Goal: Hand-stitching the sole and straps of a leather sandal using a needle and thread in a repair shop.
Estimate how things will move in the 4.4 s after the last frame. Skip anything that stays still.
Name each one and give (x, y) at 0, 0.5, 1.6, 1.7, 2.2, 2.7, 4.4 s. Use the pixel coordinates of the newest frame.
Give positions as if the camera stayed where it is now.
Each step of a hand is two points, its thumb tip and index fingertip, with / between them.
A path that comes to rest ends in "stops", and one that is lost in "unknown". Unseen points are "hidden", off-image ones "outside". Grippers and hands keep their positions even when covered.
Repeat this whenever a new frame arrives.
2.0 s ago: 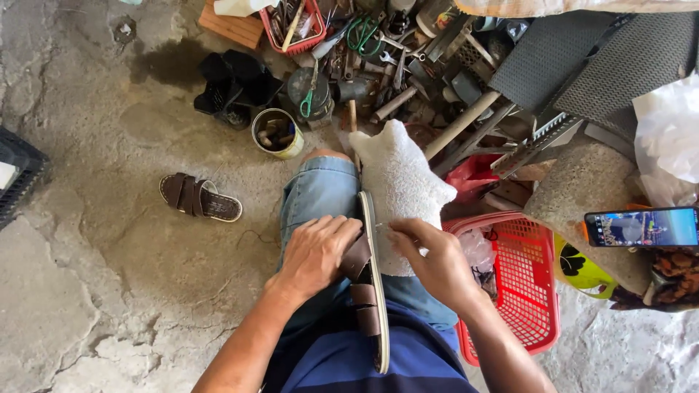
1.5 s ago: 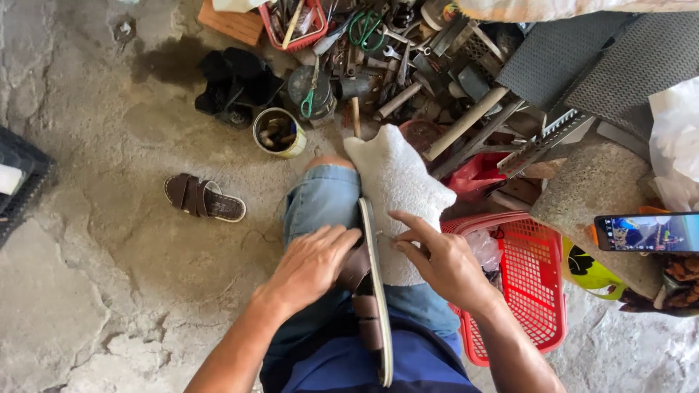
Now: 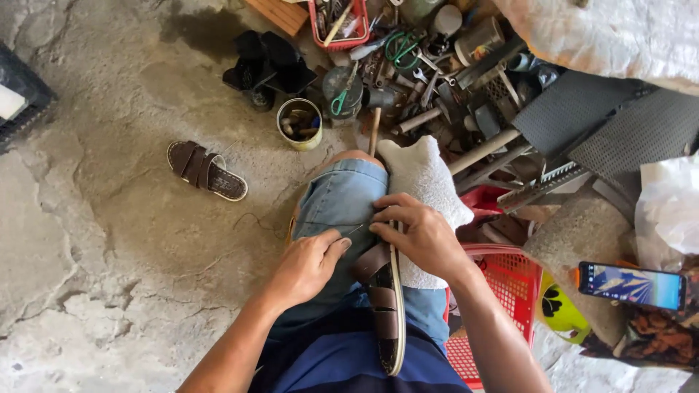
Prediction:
brown leather sandal: (383, 288) (392, 290) (403, 287) (405, 288) (403, 285) (397, 284) hidden
stitching awl needle: (349, 234) (370, 222) (390, 237) (393, 237) (222, 230) (38, 223) (410, 271)
left hand: (345, 239)/(337, 261) (377, 223)/(377, 218) (382, 235)/(392, 219) (385, 238)/(385, 233) (205, 278)/(208, 279) (87, 229)/(72, 236) (400, 264)/(411, 242)
right hand: (374, 228)/(373, 219) (384, 228)/(382, 221) (424, 279)/(415, 290) (425, 280)/(417, 292) (427, 281)/(415, 288) (422, 280)/(404, 281) unknown

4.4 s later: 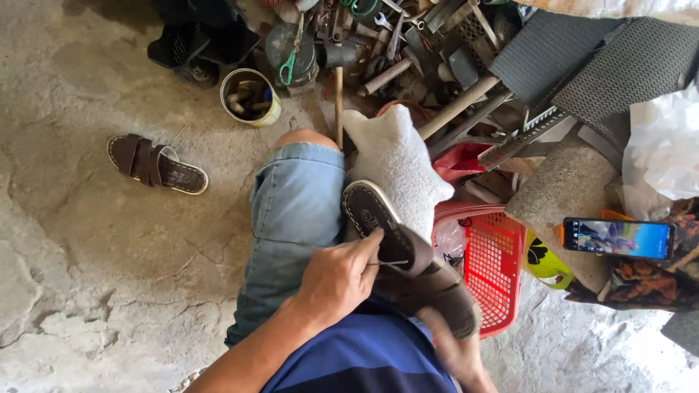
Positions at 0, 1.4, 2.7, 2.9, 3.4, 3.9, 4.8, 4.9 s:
brown leather sandal: hidden (448, 258) (373, 261) (374, 270) (363, 289) (364, 283) (371, 289) (372, 288)
stitching awl needle: (384, 263) (400, 238) hidden hidden (370, 233) (372, 230) (326, 243) (328, 242)
left hand: (373, 257)/(382, 231) (375, 263)/(395, 240) (329, 240)/(333, 243) (335, 239)/(349, 241) (327, 256)/(348, 236) (337, 244)/(347, 237) (335, 249)/(303, 249) (336, 252)/(304, 251)

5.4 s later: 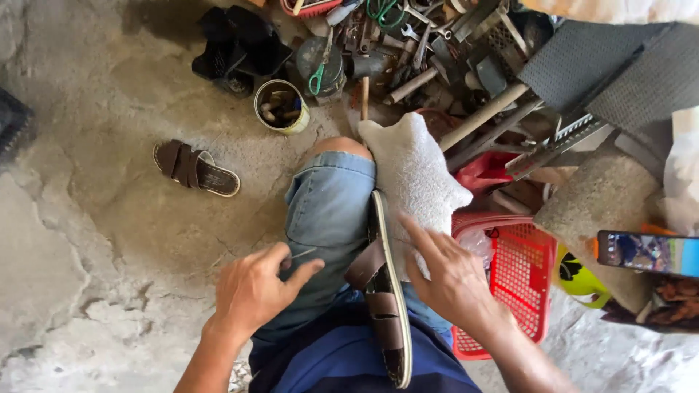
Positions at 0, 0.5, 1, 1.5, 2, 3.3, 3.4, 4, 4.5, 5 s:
brown leather sandal: (384, 288) (384, 288) (389, 288) (394, 289) (403, 283) (402, 283) stops
stitching awl needle: (299, 254) (348, 238) (349, 235) (341, 239) (373, 229) (389, 245) (390, 247) (269, 272) (51, 347) (373, 262)
left hand: (322, 268)/(281, 273) (348, 247)/(322, 264) (347, 241)/(332, 262) (367, 239)/(368, 241) (370, 236)/(361, 237) (374, 233)/(384, 227) (375, 230)/(377, 239) (271, 287)/(259, 291) (22, 291)/(32, 312) (362, 262)/(360, 229)
right hand: (409, 254)/(395, 225) (463, 312)/(443, 323) (370, 233)/(369, 229) (374, 242)/(369, 220) (419, 284)/(411, 249) (421, 280)/(400, 274) (421, 281)/(402, 275) (425, 278)/(408, 258) (418, 276)/(403, 255) (415, 277)/(406, 254)

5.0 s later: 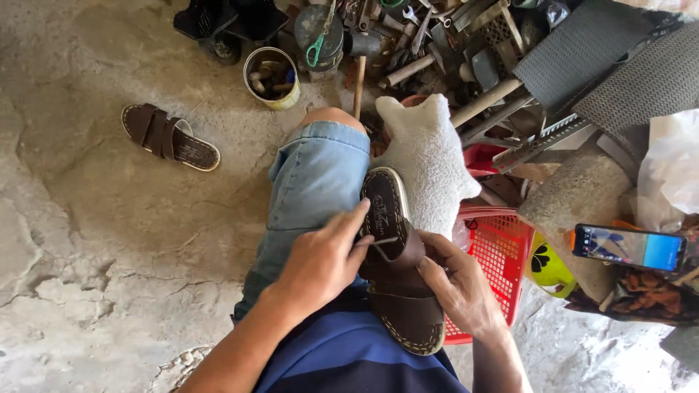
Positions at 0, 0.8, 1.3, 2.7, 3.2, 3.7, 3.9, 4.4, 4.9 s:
brown leather sandal: (398, 262) (410, 265) (441, 247) (453, 245) (457, 255) (409, 273) (408, 265) (418, 260) (418, 260)
stitching awl needle: (377, 242) (377, 252) hidden (432, 226) (421, 225) hidden hidden hidden hidden
left hand: (364, 243)/(366, 208) (362, 250)/(383, 228) (371, 245)/(385, 222) (407, 253)/(427, 229) (384, 250)/(417, 222) (362, 249)/(378, 233) (353, 244)/(359, 241) (366, 237)/(375, 235) (379, 230)/(396, 224)
right hand: (419, 258)/(408, 236) (461, 277)/(468, 290) (494, 286)/(488, 265) (502, 262)/(504, 236) (464, 293)/(461, 260) (409, 310)/(433, 252) (405, 305)/(431, 248) (420, 300)/(437, 243) (426, 303)/(436, 245)

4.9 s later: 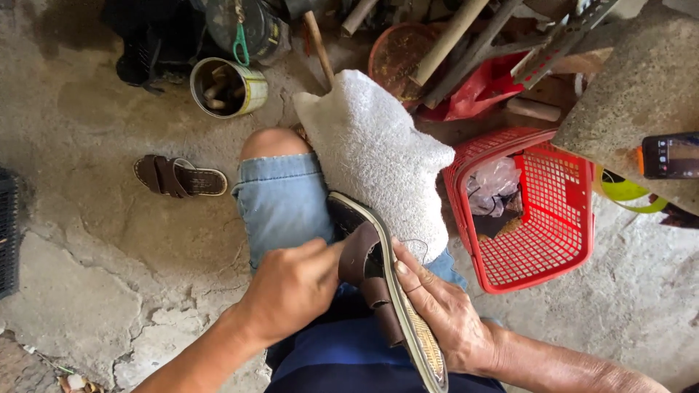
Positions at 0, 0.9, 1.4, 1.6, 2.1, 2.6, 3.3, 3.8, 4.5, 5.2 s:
brown leather sandal: (383, 288) (386, 286) (433, 243) (428, 236) (372, 294) (372, 275) (357, 290) (345, 309) (352, 298) (354, 304)
stitching awl needle: hidden hidden hidden (350, 238) hidden hidden (310, 277) (356, 252) (358, 243) (327, 251)
left hand: (337, 260)/(358, 245) (340, 260)/(355, 240) (336, 270)/(350, 234) (336, 273)/(345, 238) (327, 279)/(344, 262) (337, 254)/(342, 259) (325, 261)/(324, 264) (332, 276)/(332, 261) (314, 259)/(330, 259) (332, 256)/(312, 260)
right hand: (401, 334)/(399, 267) (393, 328)/(404, 263) (458, 254)/(441, 246) (433, 273)/(424, 251) (386, 328)/(394, 278) (394, 353)/(395, 258) (375, 349)/(378, 275) (383, 255)/(379, 241) (370, 262)/(361, 243) (365, 258)/(325, 240)

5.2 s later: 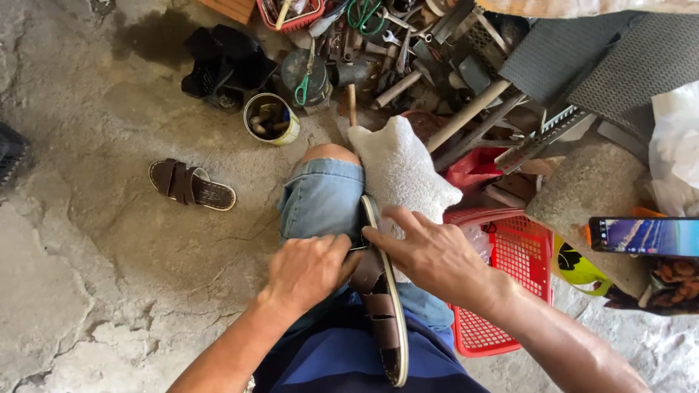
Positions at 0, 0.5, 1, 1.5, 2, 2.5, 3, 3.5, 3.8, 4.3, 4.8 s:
brown leather sandal: (380, 289) (384, 289) (382, 289) (382, 289) (383, 291) (387, 289) (388, 278) (404, 278) (415, 274) (412, 277) (408, 274)
stitching awl needle: (355, 249) (327, 254) (298, 260) (343, 252) (339, 247) (336, 243) (342, 265) (348, 254) (377, 260) (364, 272) hidden
left hand: (359, 253)/(339, 255) (350, 252)/(333, 251) (323, 268)/(282, 279) (347, 254)/(317, 277) (340, 251)/(332, 275) (355, 249)/(350, 228) (351, 269)/(332, 287) (368, 246)/(350, 255) (366, 258)/(371, 250) (376, 279)/(375, 281) (214, 294)/(212, 293)
right hand: (394, 252)/(365, 231) (401, 253)/(365, 232) (404, 258)/(389, 225) (453, 334)/(459, 345) (348, 252)/(348, 237) (357, 238)/(358, 235) (382, 354)/(406, 264) (443, 325)/(425, 287) (461, 312)/(433, 293) (453, 318)/(430, 304) (448, 318)/(432, 305)

